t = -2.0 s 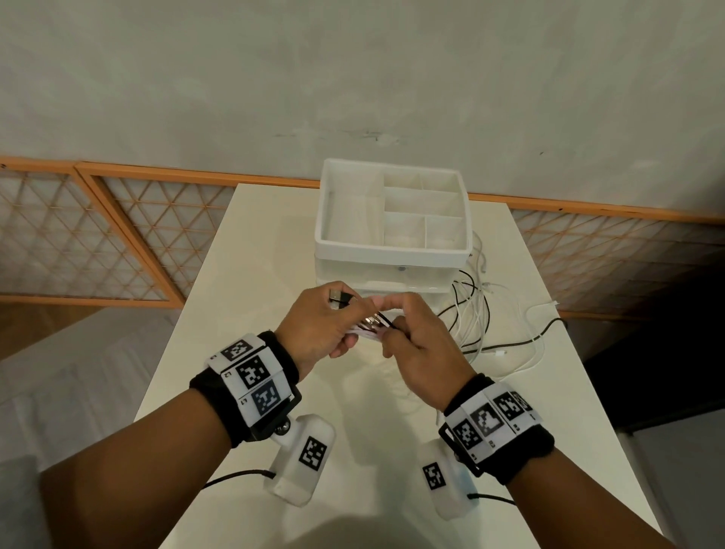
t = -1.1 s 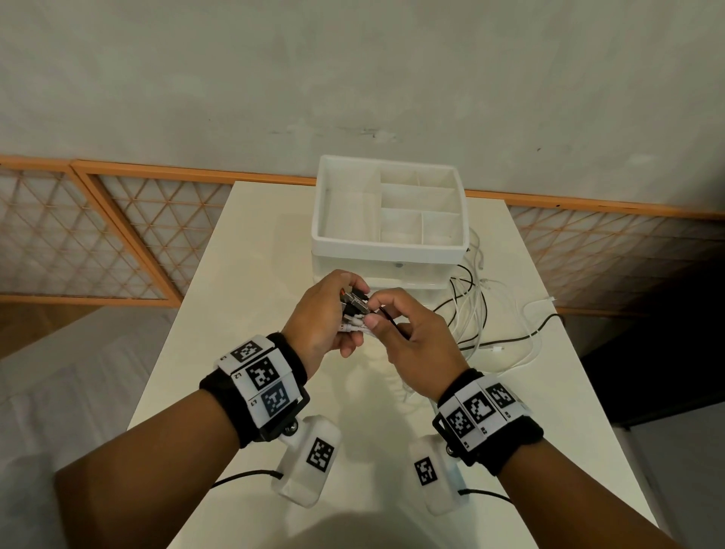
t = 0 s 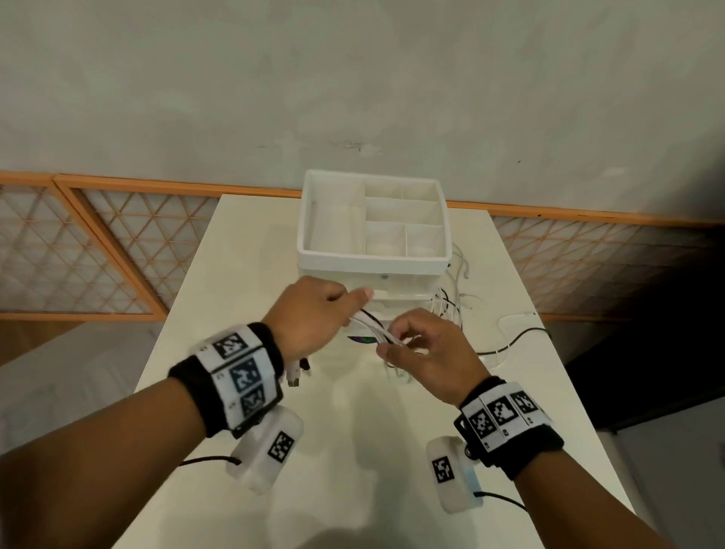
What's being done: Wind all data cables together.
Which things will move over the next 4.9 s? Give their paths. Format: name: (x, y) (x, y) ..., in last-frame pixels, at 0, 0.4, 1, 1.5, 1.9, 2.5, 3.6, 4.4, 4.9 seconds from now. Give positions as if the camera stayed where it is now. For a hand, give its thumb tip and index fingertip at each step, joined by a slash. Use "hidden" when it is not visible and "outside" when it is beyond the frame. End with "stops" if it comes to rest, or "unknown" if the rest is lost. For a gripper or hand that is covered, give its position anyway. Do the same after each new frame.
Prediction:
bundle of black and white data cables: (376, 328) (395, 318) (357, 294) (361, 303) (408, 363) (394, 284) (340, 331) (331, 366) (340, 378)
left hand: (371, 283)/(341, 326) (349, 270)/(317, 298) (267, 177)/(232, 209) (276, 192)/(295, 210) (390, 288)/(395, 320) (340, 241)/(329, 281) (262, 243)/(233, 251) (263, 265)/(251, 276) (286, 278)/(275, 294)
right hand: (378, 351)/(390, 344) (453, 331)/(446, 337) (446, 385)/(450, 398) (476, 413)/(479, 365) (394, 315)/(396, 309) (480, 277)/(466, 283) (497, 371)/(492, 363) (550, 238)/(538, 210) (543, 192)/(550, 123)

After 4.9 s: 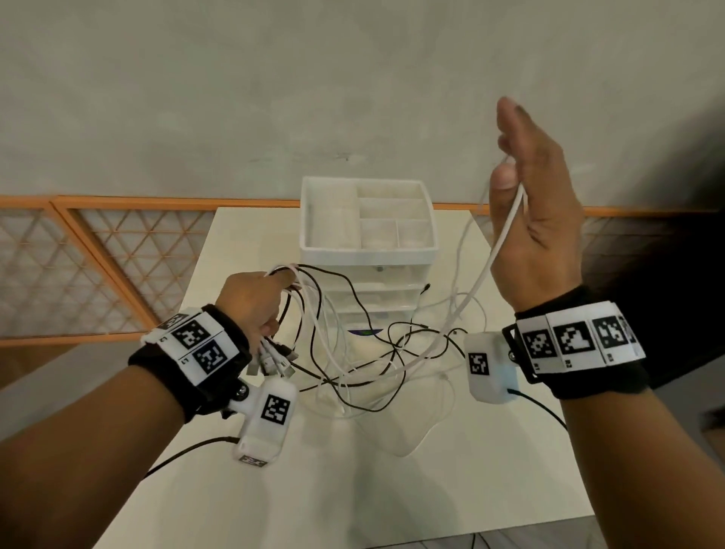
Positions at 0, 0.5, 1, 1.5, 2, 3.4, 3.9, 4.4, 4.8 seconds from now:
bundle of black and white data cables: (351, 345) (344, 337) (360, 296) (356, 263) (352, 308) (355, 304) (354, 285) (353, 314) (350, 318)
left hand: (294, 269)/(285, 284) (292, 262)/(292, 268) (343, 257)/(326, 257) (283, 160)/(290, 169) (302, 228)/(311, 224) (317, 239)/(322, 208) (315, 212)/(331, 157) (326, 250)/(341, 210) (340, 270)/(366, 222)
right hand: (507, 171)/(508, 118) (477, 278)/(471, 238) (352, 313)/(358, 309) (419, 374)/(429, 390) (467, 299)/(471, 302) (416, 359)/(425, 362) (389, 365)/(403, 383) (427, 339)/(426, 311) (338, 359)/(325, 356)

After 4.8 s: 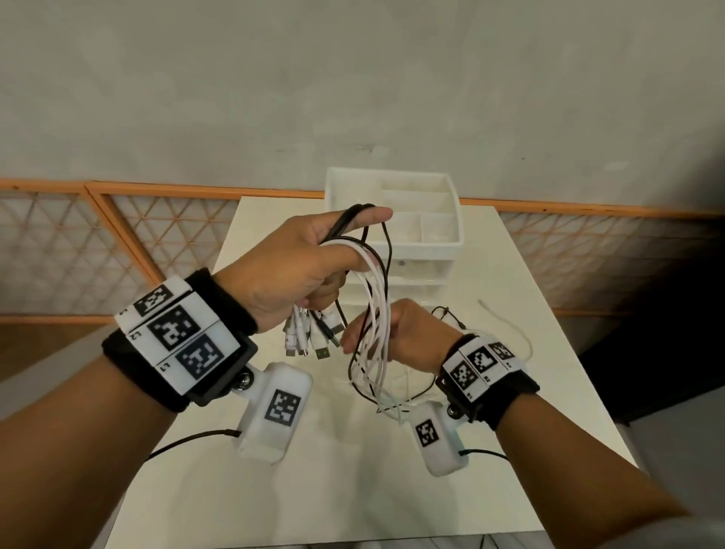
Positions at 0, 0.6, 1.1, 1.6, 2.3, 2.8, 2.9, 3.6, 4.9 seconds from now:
bundle of black and white data cables: (374, 311) (376, 317) (387, 284) (384, 328) (389, 326) (374, 322) (377, 324) (366, 311) (373, 311)
left hand: (367, 262)/(395, 215) (357, 253)/(369, 219) (357, 216)/(375, 161) (312, 259)/(298, 274) (328, 262)/(309, 271) (288, 234)/(281, 241) (298, 240)/(293, 245) (288, 208)/(285, 213) (379, 262)/(383, 274)
right hand: (359, 351)/(346, 347) (446, 329)/(438, 323) (425, 363)/(434, 379) (529, 276)/(515, 294) (475, 284)/(465, 287) (514, 344)/(528, 351) (518, 325)/(534, 335) (506, 345)/(515, 341) (341, 330)/(347, 239)

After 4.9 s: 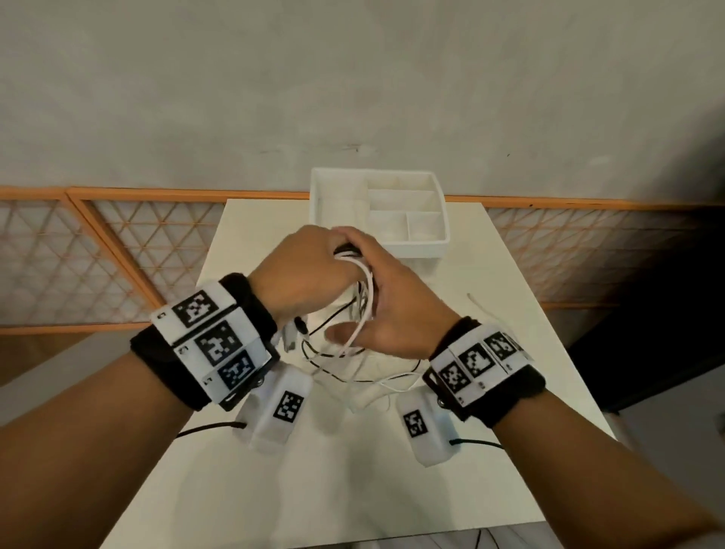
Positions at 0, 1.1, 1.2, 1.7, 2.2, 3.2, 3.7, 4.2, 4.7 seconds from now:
bundle of black and white data cables: (358, 311) (389, 245) (391, 251) (376, 314) (375, 290) (343, 312) (356, 309) (337, 292) (368, 317)
left hand: (363, 262)/(367, 274) (288, 199)/(252, 238) (283, 211)/(264, 254) (356, 254)/(335, 293) (332, 264)/(334, 304) (378, 291)/(373, 314) (382, 290)/(379, 314) (380, 265)/(359, 300) (376, 339)/(370, 353)
right hand: (326, 332)/(330, 240) (509, 270)/(512, 268) (504, 264)/(517, 242) (398, 329)/(418, 256) (382, 309)/(376, 305) (361, 292)/(363, 226) (368, 299)/(364, 250) (364, 368)/(389, 384) (390, 322)/(404, 331)

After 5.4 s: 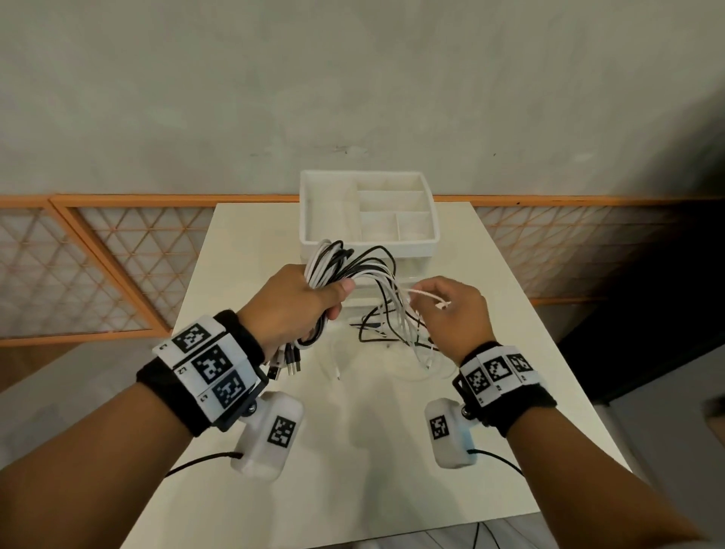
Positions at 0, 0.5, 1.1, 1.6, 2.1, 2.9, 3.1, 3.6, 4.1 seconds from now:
bundle of black and white data cables: (346, 277) (327, 278) (314, 288) (304, 298) (318, 283) (342, 281) (341, 272) (313, 279) (302, 256)
left hand: (352, 278)/(333, 314) (308, 264)/(303, 292) (279, 287)/(280, 312) (267, 294)/(270, 317) (295, 275)/(292, 302) (330, 289)/(313, 325) (356, 260)/(346, 316) (352, 258)/(341, 274) (329, 230)/(325, 232)
right hand: (415, 296)/(409, 298) (446, 297)/(432, 321) (509, 299)/(488, 328) (512, 314)/(507, 288) (466, 335)/(470, 328) (399, 291)/(410, 317) (401, 251)/(389, 280) (340, 332)/(330, 280) (381, 332)/(392, 337)

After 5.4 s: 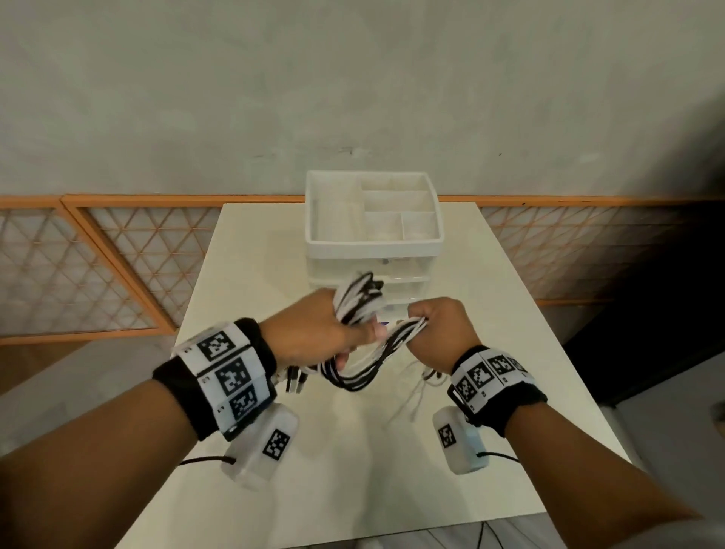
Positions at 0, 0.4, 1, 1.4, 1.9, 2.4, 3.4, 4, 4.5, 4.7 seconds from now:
bundle of black and white data cables: (360, 328) (374, 323) (350, 292) (330, 278) (319, 271) (367, 317) (346, 293) (352, 289) stops
left hand: (389, 328)/(372, 334) (403, 335)/(390, 328) (382, 269)/(377, 286) (369, 258)/(368, 278) (342, 253)/(345, 267) (400, 339)/(394, 336) (363, 307)/(370, 300) (367, 315)/(369, 299) (390, 307)/(386, 289) (393, 313)/(392, 298)
right hand: (410, 329)/(425, 338) (416, 314)/(420, 313) (383, 290)/(375, 275) (354, 305)/(337, 275) (365, 341)/(357, 323) (382, 351)/(380, 342) (403, 285)/(389, 298) (373, 281)/(383, 311) (391, 288)/(386, 312) (384, 289)/(378, 296)

